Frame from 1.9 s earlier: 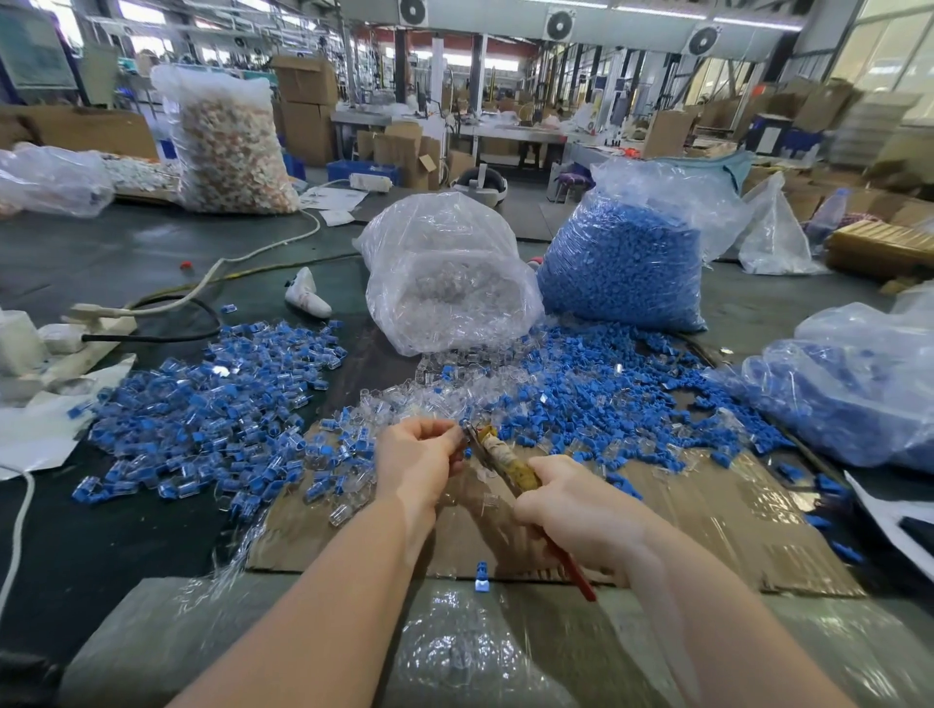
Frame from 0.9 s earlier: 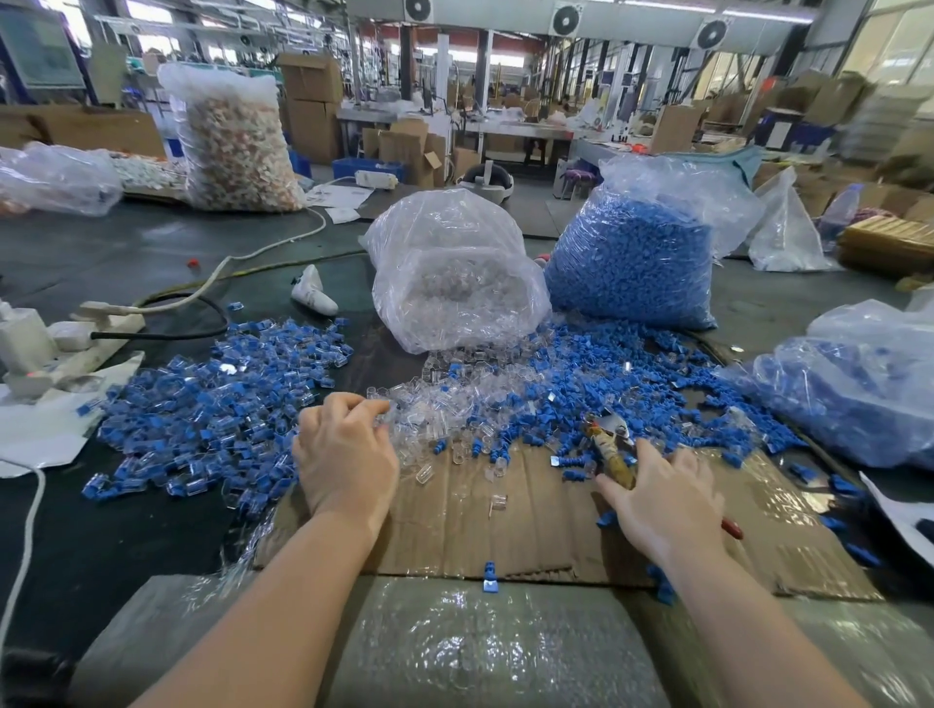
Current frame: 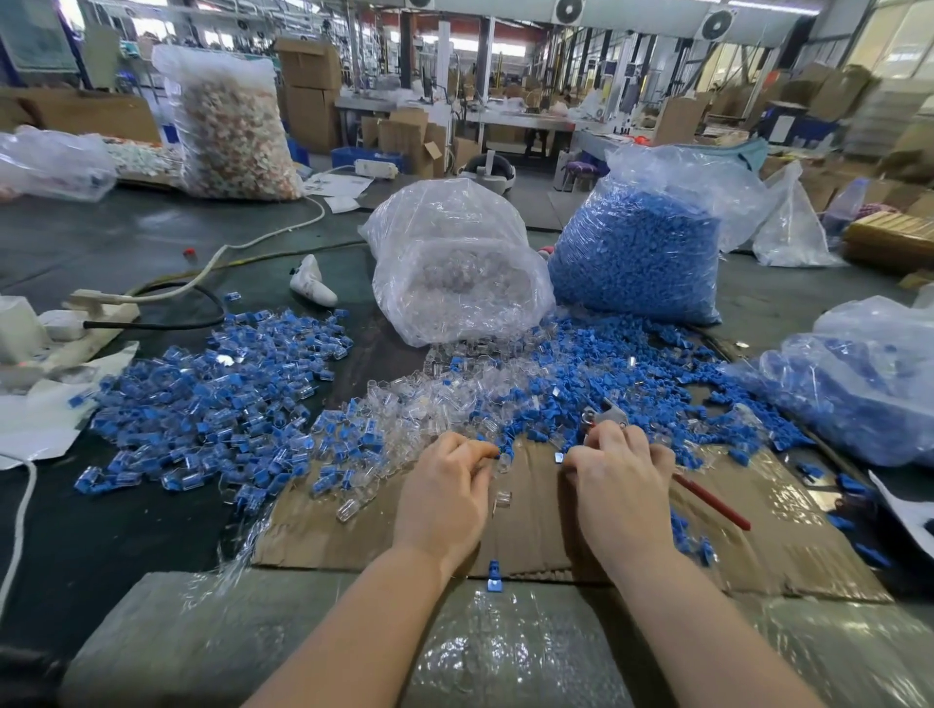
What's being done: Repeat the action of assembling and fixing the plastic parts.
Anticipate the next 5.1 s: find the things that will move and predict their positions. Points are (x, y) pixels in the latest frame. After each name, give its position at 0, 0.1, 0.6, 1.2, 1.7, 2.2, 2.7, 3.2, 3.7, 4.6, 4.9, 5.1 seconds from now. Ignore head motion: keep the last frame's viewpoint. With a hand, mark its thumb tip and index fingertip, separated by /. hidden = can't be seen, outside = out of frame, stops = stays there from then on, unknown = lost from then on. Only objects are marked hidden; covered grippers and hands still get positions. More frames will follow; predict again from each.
small blue plastic part: hidden hidden hidden (522, 462) (518, 465) (517, 466) (510, 464) (500, 465) (498, 471) stops
left hand: (494, 452)/(499, 433) (501, 456)/(506, 425) (496, 457)/(500, 448) (483, 461)/(489, 438) (487, 460)/(493, 450) (493, 464)/(496, 454) (486, 462)/(496, 453) (485, 464)/(496, 456) stops
right hand: (577, 451)/(562, 460) (569, 448)/(556, 459) (524, 454)/(517, 454) (529, 459)/(523, 458) (526, 462)/(522, 462) (526, 464)/(519, 462) (517, 462)/(515, 464) (503, 467)/(507, 478) (503, 473)/(511, 489) (501, 481)/(491, 459) stops

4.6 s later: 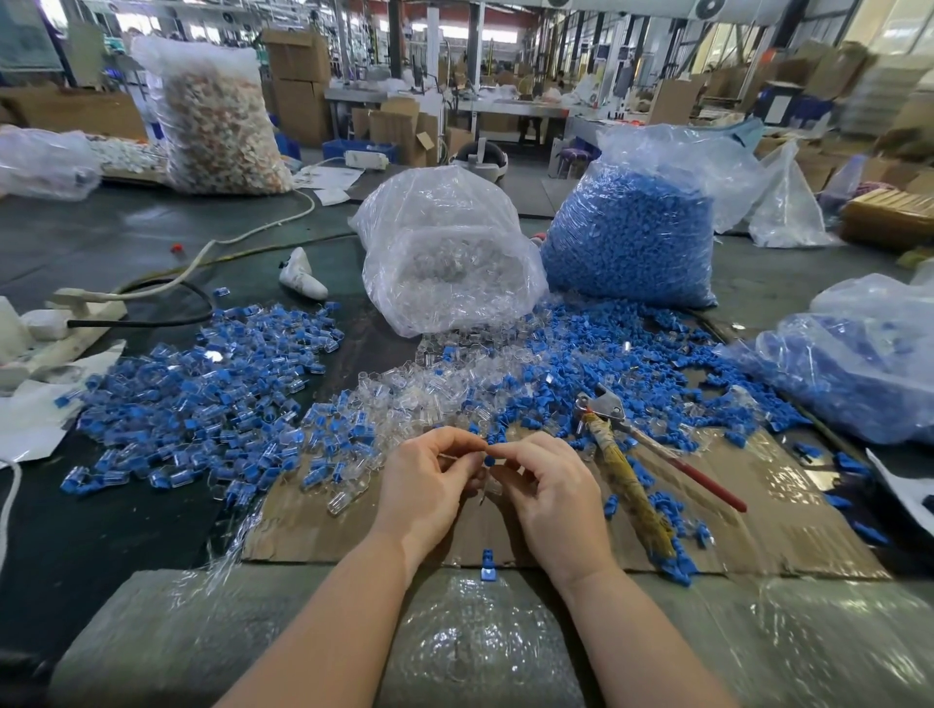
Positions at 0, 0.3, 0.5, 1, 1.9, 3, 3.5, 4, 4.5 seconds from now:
pliers with red and yellow handles: (629, 461) (629, 461) (629, 461) (629, 461) (629, 461) (629, 461) (629, 461) (617, 454) (536, 455)
small clear plastic part: (482, 455) (482, 455) (483, 456) (483, 456) (484, 456) (486, 459) (480, 455) (479, 443) (470, 413)
small blue plastic part: (489, 460) (489, 461) (490, 462) (491, 462) (491, 462) (492, 459) (485, 458) (482, 446) (475, 416)
left hand: (477, 455)/(492, 448) (478, 456)/(491, 449) (482, 460)/(490, 450) (483, 458)/(491, 449) (487, 461)/(497, 449) (491, 465)/(498, 455) (481, 460)/(487, 448) (473, 449)/(477, 438) (467, 418)/(466, 408)
right hand: (494, 470)/(483, 448) (492, 466)/(483, 451) (490, 468)/(484, 452) (489, 469)/(487, 453) (488, 466)/(486, 450) (492, 464)/(505, 489) (525, 444)/(530, 437) (615, 453)/(654, 445) (532, 472)/(549, 494)

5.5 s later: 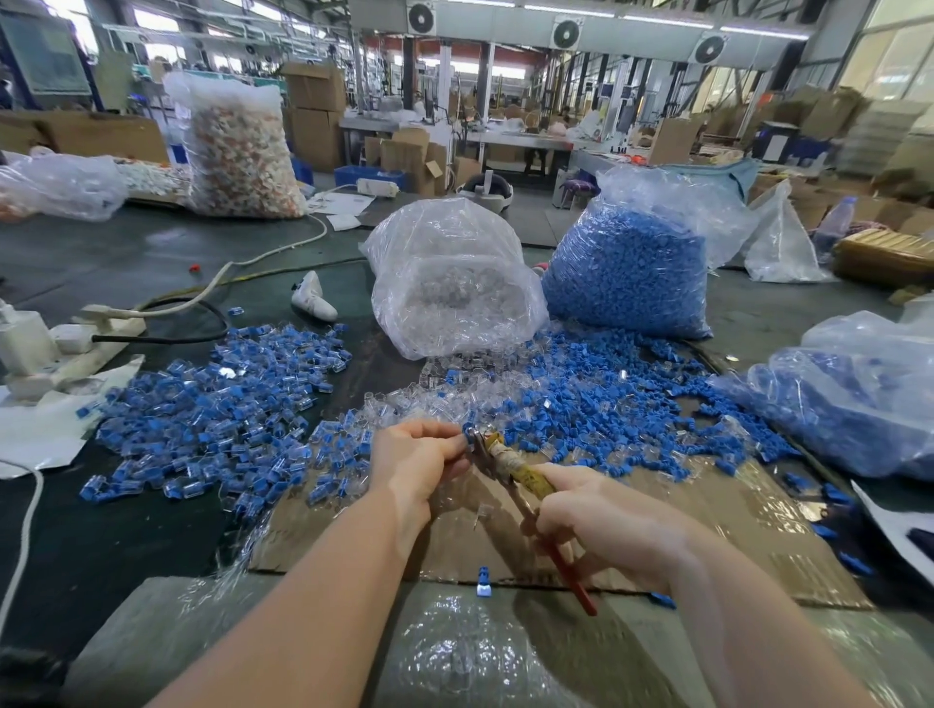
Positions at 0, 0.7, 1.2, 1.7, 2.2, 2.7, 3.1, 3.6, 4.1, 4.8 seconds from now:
pliers with red and yellow handles: (527, 483) (534, 499) (533, 491) (553, 468) (599, 474) (618, 483) stops
small blue plastic part: hidden hidden hidden hidden hidden hidden hidden (508, 463) (508, 474) (496, 478)
left hand: (462, 442)/(463, 434) (470, 459)/(470, 447) (470, 447)/(469, 434) (427, 422)/(430, 418) (358, 428)/(369, 412) (486, 461)/(491, 443) (474, 454)/(480, 446) (477, 469)/(487, 465) (493, 466)/(497, 448) (483, 470)/(491, 466)
right hand: (543, 524)/(520, 517) (542, 526)/(524, 532) (556, 518)/(532, 525) (541, 496)/(542, 465) (582, 475)/(625, 429) (578, 467)/(587, 432) (503, 452)/(507, 458) (513, 460)/(512, 456) (519, 474)/(512, 470) (505, 482)/(511, 494)

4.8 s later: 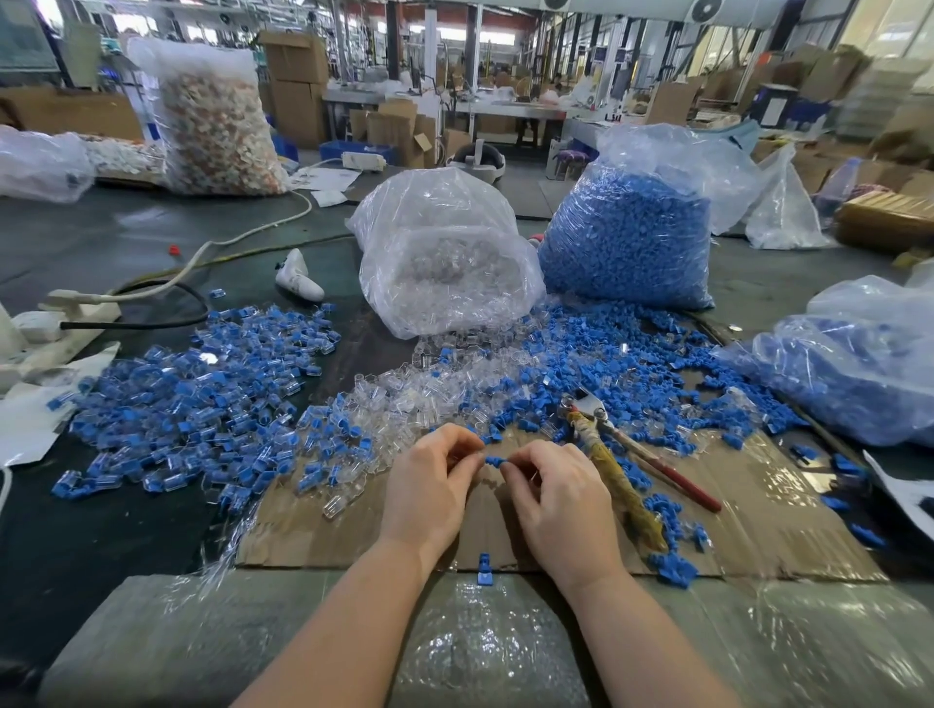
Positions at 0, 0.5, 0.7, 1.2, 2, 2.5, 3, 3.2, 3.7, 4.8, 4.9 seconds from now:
pliers with red and yellow handles: (623, 463) (623, 463) (623, 463) (623, 463) (611, 457) (587, 437) (527, 455) (522, 458) (520, 466) (598, 445) (607, 449)
small clear plastic part: (483, 454) (492, 460) (487, 455) (490, 458) (487, 455) (472, 430) (456, 410) (452, 410) (454, 416) hidden hidden
small blue plastic part: (495, 460) (499, 464) (494, 462) (496, 465) (491, 461) (475, 432) (463, 413) (458, 413) (460, 421) hidden hidden
left hand: (481, 452)/(489, 448) (491, 462)/(501, 453) (483, 452)/(495, 446) (490, 458)/(502, 452) (486, 453)/(491, 447) (471, 434)/(473, 428) (452, 414)/(453, 408) (447, 413)/(448, 407) (450, 414)/(452, 407) (338, 397)/(347, 389) (327, 406)/(337, 397)
right hand: (504, 464)/(511, 476) (499, 473)/(514, 487) (489, 474)/(498, 454) (489, 475)/(491, 452) (591, 462)/(652, 427) (574, 441)/(602, 449) (535, 491)/(528, 484) (536, 498)/(526, 488) (535, 499)/(517, 488) (574, 453)/(613, 414) (581, 454)/(622, 418)

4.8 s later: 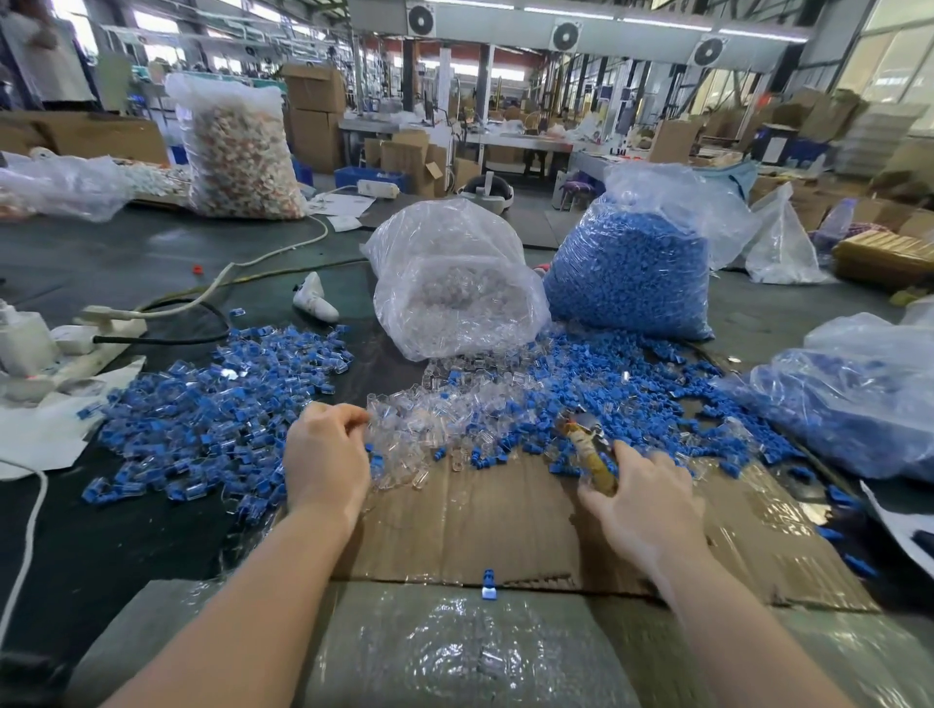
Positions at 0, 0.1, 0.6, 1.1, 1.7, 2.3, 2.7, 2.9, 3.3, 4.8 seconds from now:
pliers with red and yellow handles: (598, 467) (607, 471) (614, 477) (631, 483) stops
left hand: (354, 415)/(361, 408) (342, 423)/(351, 415) (452, 442)/(459, 428) (478, 461)/(478, 427) (467, 462)/(482, 417) (496, 477)/(503, 450) (507, 485)/(516, 457) (490, 473)/(501, 443) (481, 462)/(493, 453) (490, 475)/(501, 470)
right hand: (576, 476)/(614, 439) (583, 477)/(623, 444) (589, 476)/(639, 441) (563, 469)/(561, 439) (515, 461)/(487, 419) (527, 473)/(521, 474) (499, 489)/(509, 482) (504, 491)/(505, 484) (495, 497)/(496, 500) (517, 480)/(510, 470)

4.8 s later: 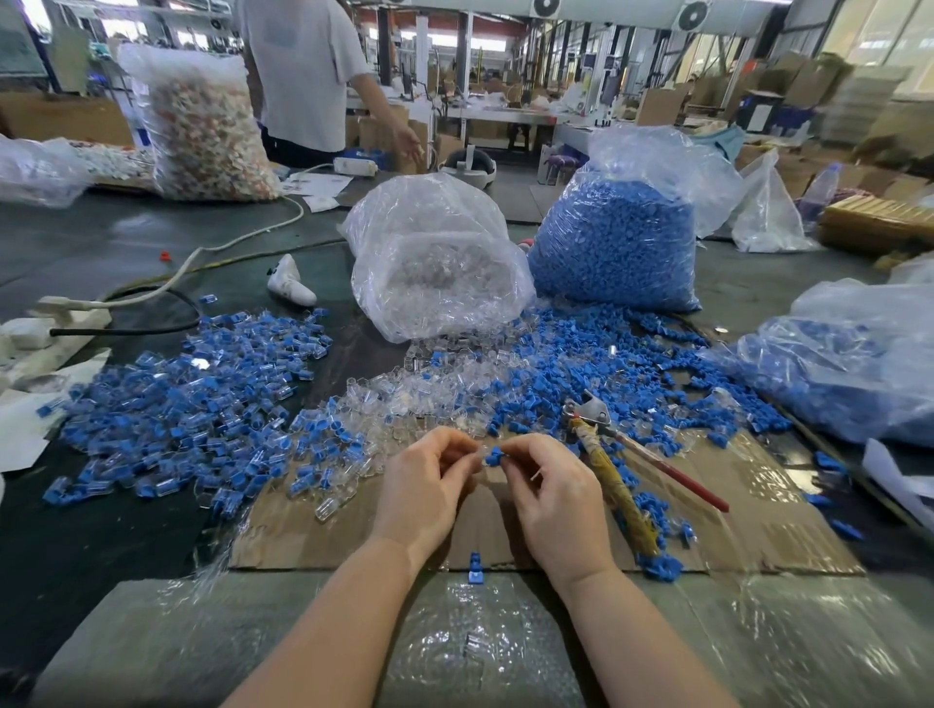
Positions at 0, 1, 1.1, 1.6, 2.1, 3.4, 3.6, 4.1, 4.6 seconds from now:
pliers with red and yellow handles: (616, 463) (616, 463) (616, 463) (616, 463) (616, 463) (559, 443) (531, 459) (521, 462) (516, 465)
small clear plastic part: (480, 454) (480, 456) (480, 456) (483, 458) (483, 459) (475, 418) (469, 415) (457, 417) (455, 419)
small blue plastic part: (493, 457) (489, 458) (491, 457) (490, 463) (491, 464) (479, 420) (473, 415) (462, 415) (459, 422)
left hand: (476, 457)/(486, 451) (481, 459)/(489, 450) (479, 459)/(489, 448) (483, 462)/(491, 452) (483, 462)/(491, 452) (472, 417)/(474, 417) (464, 416)/(466, 414) (448, 415)/(451, 412) (447, 417)/(452, 414)
right hand: (502, 460)/(496, 451) (488, 471)/(490, 463) (487, 472)/(496, 471) (486, 473)/(485, 455) (487, 474)/(484, 455) (541, 446)/(555, 473) (527, 474)/(528, 485) (535, 505)/(520, 493) (532, 508)/(504, 494)

